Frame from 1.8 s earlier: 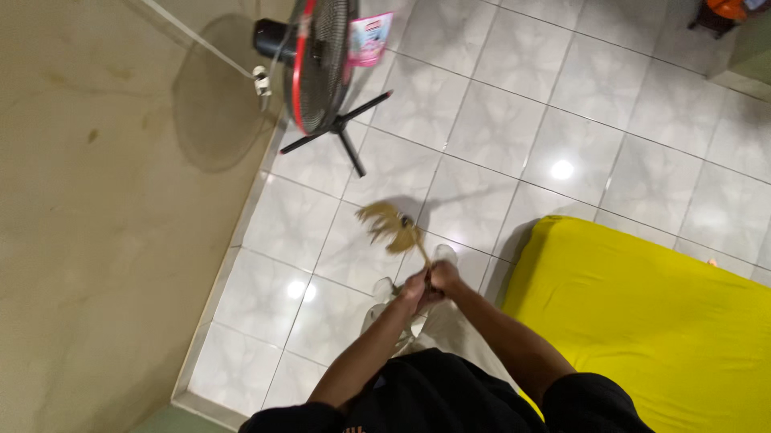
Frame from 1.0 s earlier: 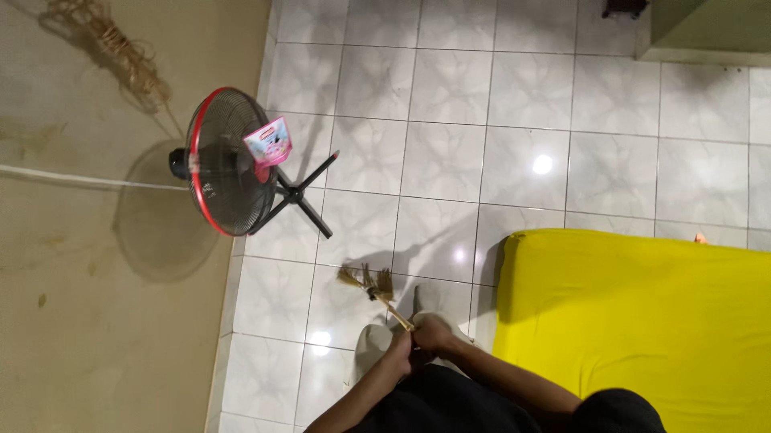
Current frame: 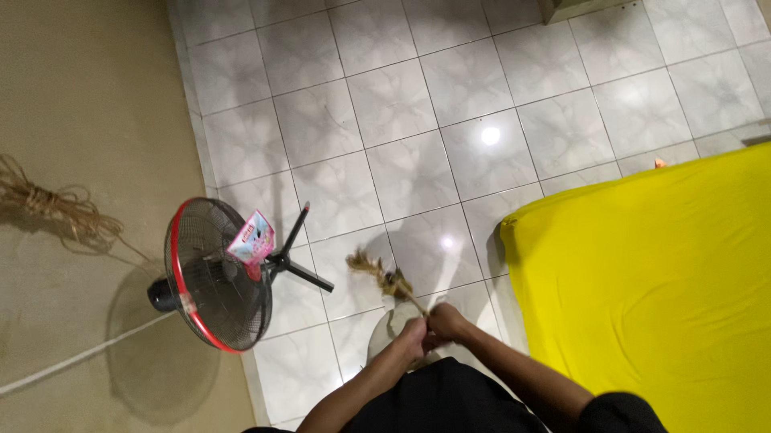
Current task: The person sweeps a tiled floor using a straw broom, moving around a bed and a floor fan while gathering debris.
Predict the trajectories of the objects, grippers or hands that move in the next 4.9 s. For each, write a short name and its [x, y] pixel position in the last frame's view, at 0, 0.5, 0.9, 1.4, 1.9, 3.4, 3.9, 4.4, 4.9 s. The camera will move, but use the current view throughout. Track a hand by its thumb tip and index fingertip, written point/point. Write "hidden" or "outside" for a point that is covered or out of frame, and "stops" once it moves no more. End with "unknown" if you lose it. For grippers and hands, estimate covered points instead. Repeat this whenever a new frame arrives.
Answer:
straw broom with bamboo handle: [399, 287] [373, 191] [362, 280] [380, 145] [369, 217] [379, 125] [331, 193] [317, 75] [282, 163]
left hand: [431, 315]/[443, 320] [394, 259]/[405, 266] [406, 308]/[419, 319] [391, 201]/[404, 206] [413, 254]/[423, 263] [390, 178]/[402, 179] [375, 203]/[381, 214] [337, 124]/[348, 131] [315, 157]/[326, 167]
right hand: [424, 323]/[428, 330] [394, 264]/[392, 264] [395, 317]/[397, 327] [387, 209]/[392, 210] [412, 262]/[405, 264] [395, 189]/[402, 184] [386, 209]/[384, 214] [343, 131]/[347, 133] [337, 173]/[340, 175]

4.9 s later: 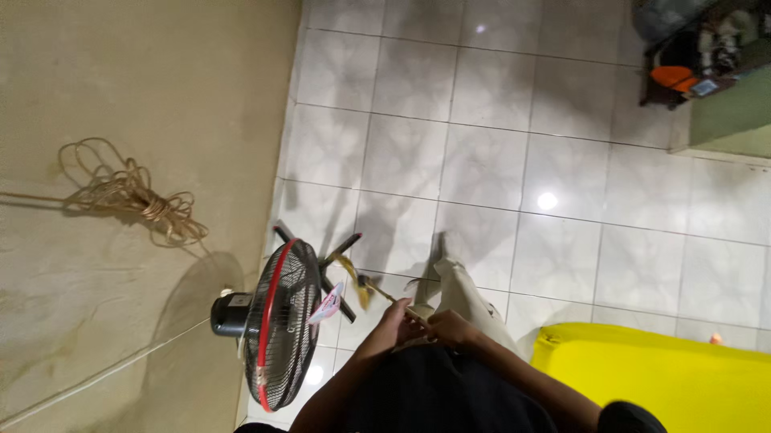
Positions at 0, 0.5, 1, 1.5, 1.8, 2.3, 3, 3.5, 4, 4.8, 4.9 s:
straw broom with bamboo handle: [372, 287] [407, 150] [336, 214] [378, 152] [402, 97] [337, 211] [353, 155] [321, 147] [342, 62] [327, 47] [345, 15]
left hand: [408, 294]/[414, 308] [416, 202]/[429, 209] [400, 226]/[411, 228] [413, 186]/[419, 190] [439, 165]/[448, 173] [387, 210]/[403, 213] [395, 182]/[412, 186] [363, 168]/[371, 167] [376, 111]/[390, 119] [363, 83]/[372, 88] [379, 67]/[385, 72]
right hand: [426, 333]/[427, 331] [417, 209]/[421, 214] [398, 237]/[394, 242] [413, 191]/[410, 193] [439, 167]/[437, 169] [396, 219]/[396, 221] [429, 183]/[424, 184] [362, 166]/[362, 164] [390, 112]/[393, 118] [359, 92]/[363, 90] [373, 74]/[376, 70]

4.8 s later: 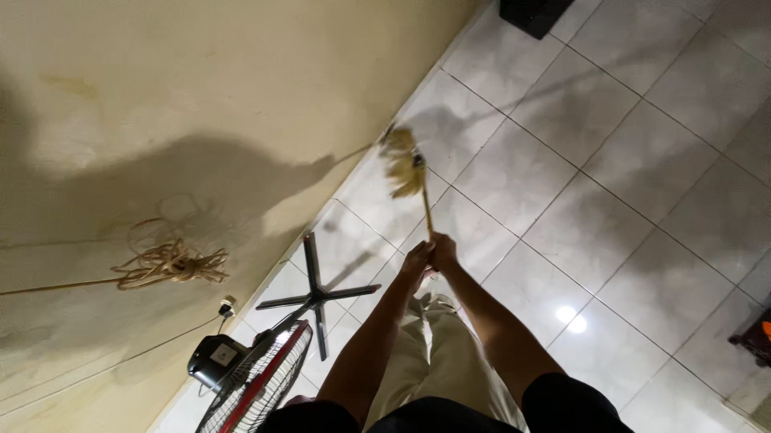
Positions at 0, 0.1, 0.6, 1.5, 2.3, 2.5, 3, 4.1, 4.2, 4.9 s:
straw broom with bamboo handle: [422, 177] [459, 166] [419, 253] [502, 252] [609, 356] outside outside outside outside outside
left hand: [431, 241]/[437, 246] [456, 242]/[460, 245] [452, 337]/[453, 339] [493, 330]/[487, 340] [516, 411]/[502, 412] outside outside outside outside outside
right hand: [423, 238]/[428, 238] [446, 240]/[453, 237] [440, 342]/[436, 336] [485, 346]/[477, 338] [501, 410]/[510, 399] outside outside outside outside outside

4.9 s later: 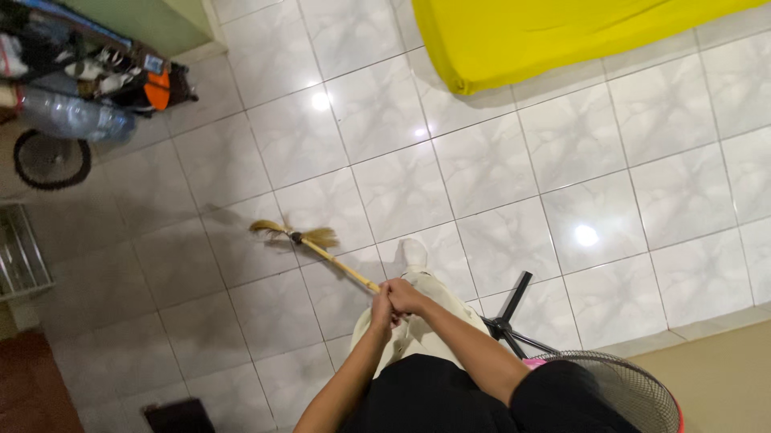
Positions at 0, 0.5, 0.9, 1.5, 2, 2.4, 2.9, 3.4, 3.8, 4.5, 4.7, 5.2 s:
straw broom with bamboo handle: [316, 249] [535, 154] [488, 158] [362, 152] [431, 80] [309, 162] [387, 39] [374, 123] [343, 108] outside outside outside
left hand: [385, 282]/[398, 296] [510, 272]/[506, 265] [477, 226]/[475, 224] [425, 231]/[416, 223] [445, 142]/[440, 146] [375, 184]/[394, 199] [425, 140]/[435, 145] [406, 161]/[417, 172] [424, 150]/[438, 153] [491, 40]/[507, 42] [475, 17]/[491, 25] outside
right hand: [385, 295]/[380, 297] [516, 265]/[502, 276] [474, 220]/[479, 222] [428, 235]/[417, 224] [442, 140]/[443, 145] [374, 192]/[376, 203] [433, 140]/[430, 126] [403, 173]/[406, 177] [431, 152]/[421, 155] [500, 31]/[495, 33] [479, 20]/[477, 25] outside

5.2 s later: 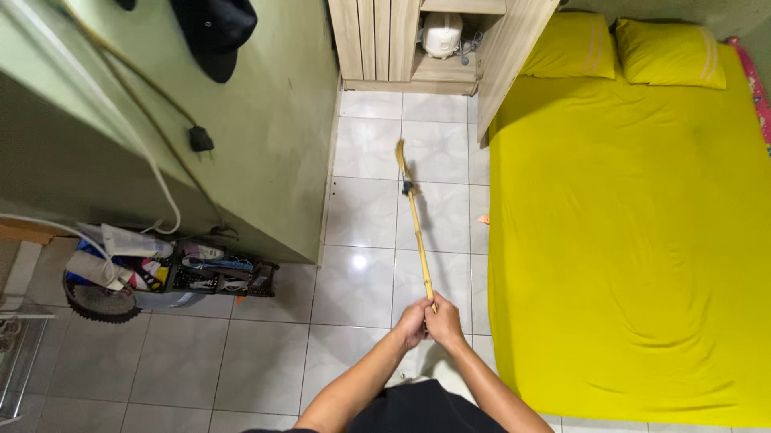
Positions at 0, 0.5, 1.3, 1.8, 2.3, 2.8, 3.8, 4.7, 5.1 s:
straw broom with bamboo handle: [413, 213] [453, 185] [427, 144] [404, 125] [410, 116] [384, 134] [427, 92] [381, 206] [390, 252]
left hand: [430, 298]/[439, 299] [465, 261]/[472, 261] [440, 220]/[447, 219] [414, 165]/[426, 171] [445, 179]/[439, 180] [415, 157]/[425, 169] [453, 130]/[456, 136] [419, 223]/[427, 222] [441, 246]/[452, 246]
right hand: [430, 306]/[429, 292] [469, 263]/[465, 253] [444, 217]/[444, 206] [417, 169]/[418, 173] [445, 182]/[445, 181] [414, 170]/[413, 177] [450, 138]/[448, 142] [420, 228]/[422, 231] [445, 253]/[446, 259]

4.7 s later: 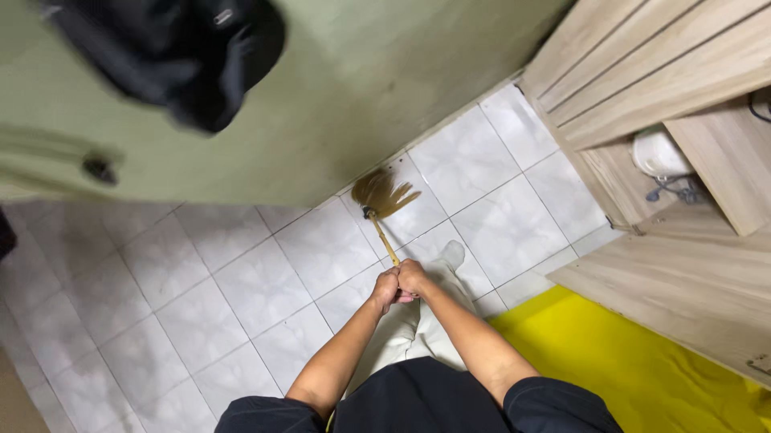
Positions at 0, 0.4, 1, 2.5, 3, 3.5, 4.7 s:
straw broom with bamboo handle: [376, 224] [348, 277] [539, 188] [390, 266] [523, 213] [657, 221] [409, 283]
left hand: [397, 268]/[407, 269] [396, 307]/[408, 313] [551, 275]/[548, 263] [444, 278]/[457, 285] [573, 282]/[576, 278] [636, 281]/[641, 291] [466, 291]/[485, 301]
right hand: [395, 271]/[396, 273] [396, 315]/[394, 320] [549, 274]/[542, 266] [446, 288]/[442, 292] [569, 286]/[556, 281] [629, 285]/[629, 286] [475, 300]/[466, 299]

